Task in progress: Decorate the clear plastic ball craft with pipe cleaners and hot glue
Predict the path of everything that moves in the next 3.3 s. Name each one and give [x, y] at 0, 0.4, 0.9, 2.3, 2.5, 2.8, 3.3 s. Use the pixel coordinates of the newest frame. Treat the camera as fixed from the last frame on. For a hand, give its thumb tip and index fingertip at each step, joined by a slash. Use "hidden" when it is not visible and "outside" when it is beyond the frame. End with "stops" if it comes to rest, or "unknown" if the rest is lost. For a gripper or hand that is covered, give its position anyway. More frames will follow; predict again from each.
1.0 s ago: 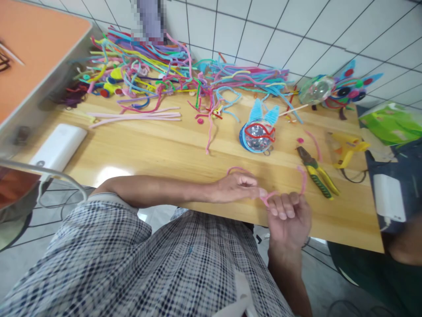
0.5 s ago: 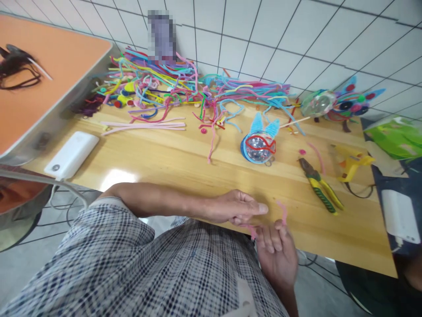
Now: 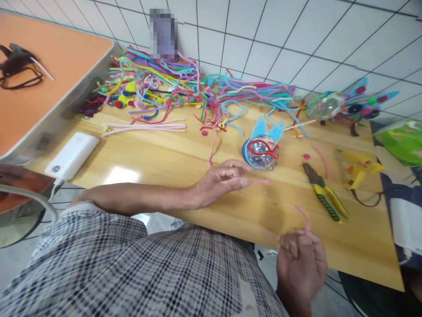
long pink pipe cleaners: [300, 218] [246, 184] [242, 184] [222, 135] [222, 128] [211, 143] [246, 172]
left hand: [253, 184]/[236, 192] [253, 189]/[247, 196] [250, 181]/[240, 193] [218, 152]/[218, 152] [217, 143]/[210, 151] [224, 134]/[209, 145] [267, 150]/[244, 165]
right hand: [300, 232]/[297, 235] [250, 193]/[246, 192] [239, 194]/[238, 193] unknown

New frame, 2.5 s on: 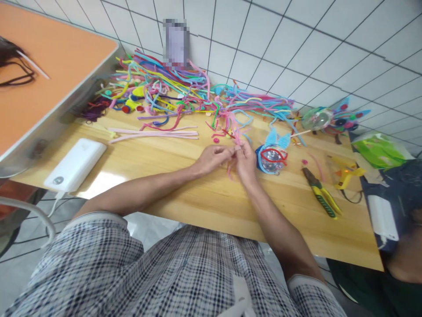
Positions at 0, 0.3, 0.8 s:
long pink pipe cleaners: [237, 137] [230, 152] [270, 180]
left hand: [233, 152]/[226, 159] [246, 145]/[228, 154] [300, 162]/[270, 173]
right hand: [235, 143]/[232, 141] [231, 159]/[229, 157] [281, 194]/[269, 201]

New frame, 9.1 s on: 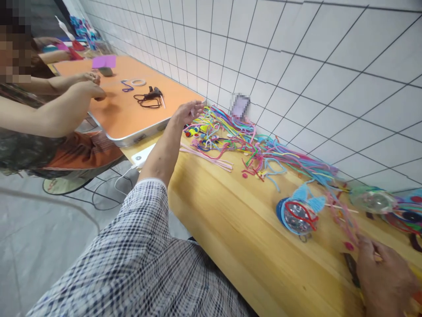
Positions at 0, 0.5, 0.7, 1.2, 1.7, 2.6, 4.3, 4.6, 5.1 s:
beige felt piece: hidden hidden hidden [216, 99] [260, 194] [252, 181] hidden [246, 191] hidden
light pink felt piece: hidden hidden hidden hidden [247, 209] [260, 194] [247, 177] stops
left hand: [199, 102]/[202, 105] [208, 121]/[206, 117] [210, 118]/[206, 116] [214, 104]/[216, 106] [261, 199]/[259, 202] [255, 186]/[245, 187] [249, 173]/[242, 178] [258, 196]/[248, 195] [243, 175]/[245, 165]

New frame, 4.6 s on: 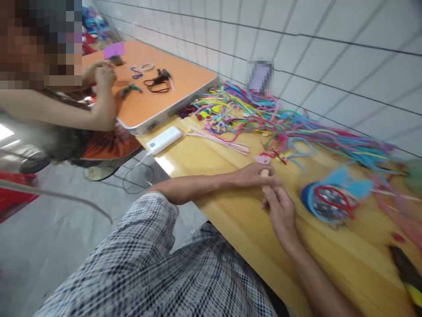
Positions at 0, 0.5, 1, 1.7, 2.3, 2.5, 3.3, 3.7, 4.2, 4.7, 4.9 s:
beige felt piece: [265, 174] hidden hidden hidden [249, 144] stops
light pink felt piece: [263, 159] [263, 159] hidden hidden [254, 148] stops
bunch of multicolored pipe cleaners: [254, 100] [254, 100] [254, 100] [254, 100] [255, 89] [255, 71] [260, 109] [260, 107] [260, 104] stops
thick curved pink pipe cleaner: [277, 103] [277, 103] [277, 103] [277, 103] [260, 79] [240, 74] [250, 114] [251, 113] [253, 100] [257, 82] [261, 102]
left hand: [280, 179]/[267, 179] [261, 158]/[262, 147] [269, 148]/[271, 150] [283, 130]/[281, 130] [247, 93]/[252, 87] [246, 76]/[250, 71] [253, 111]/[256, 106] [253, 110]/[259, 102] unknown
right hand: [261, 187]/[262, 195] [292, 241]/[283, 236] [302, 235]/[291, 235] [307, 237]/[297, 236] [310, 236]/[298, 235] [308, 235]/[299, 236] [305, 234]/[296, 235] [302, 235]/[295, 236] [303, 233]/[298, 235] [302, 230]/[296, 232] [302, 227]/[294, 228]

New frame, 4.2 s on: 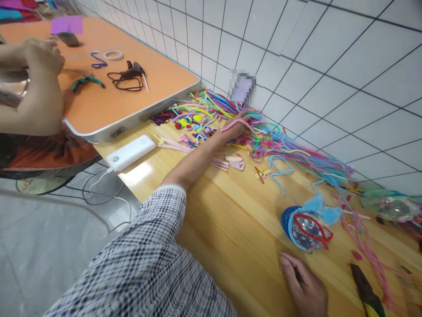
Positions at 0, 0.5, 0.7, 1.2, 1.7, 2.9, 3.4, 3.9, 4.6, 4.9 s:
thick curved pink pipe cleaner: [237, 113] [242, 96] [245, 117] [238, 170] [234, 170] hidden [239, 158] stops
right hand: [282, 260]/[277, 256] [282, 257]/[275, 254] [281, 254]/[273, 250] [277, 248]/[269, 248] [278, 248]/[270, 246] [286, 258]/[277, 257] [294, 260]/[286, 262] [296, 264]/[289, 267] [293, 264]/[284, 263] [290, 263]/[281, 262]

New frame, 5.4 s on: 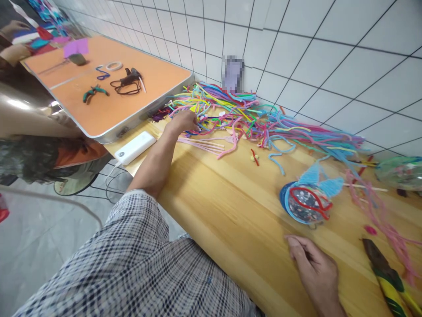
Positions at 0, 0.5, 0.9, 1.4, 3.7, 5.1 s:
short pale pink pipe cleaner piece: hidden [225, 112] [288, 188] [291, 190] [287, 161] [290, 252]
left hand: [195, 129]/[194, 126] [228, 115]/[215, 119] [285, 188]/[277, 182] [288, 188]/[278, 183] [286, 163]/[282, 161] [307, 260]/[291, 248]
right hand: [290, 237]/[284, 240] [285, 235]/[280, 239] [284, 235]/[278, 239] [284, 234]/[278, 239] [371, 239]/[347, 225] [296, 244]/[294, 246]

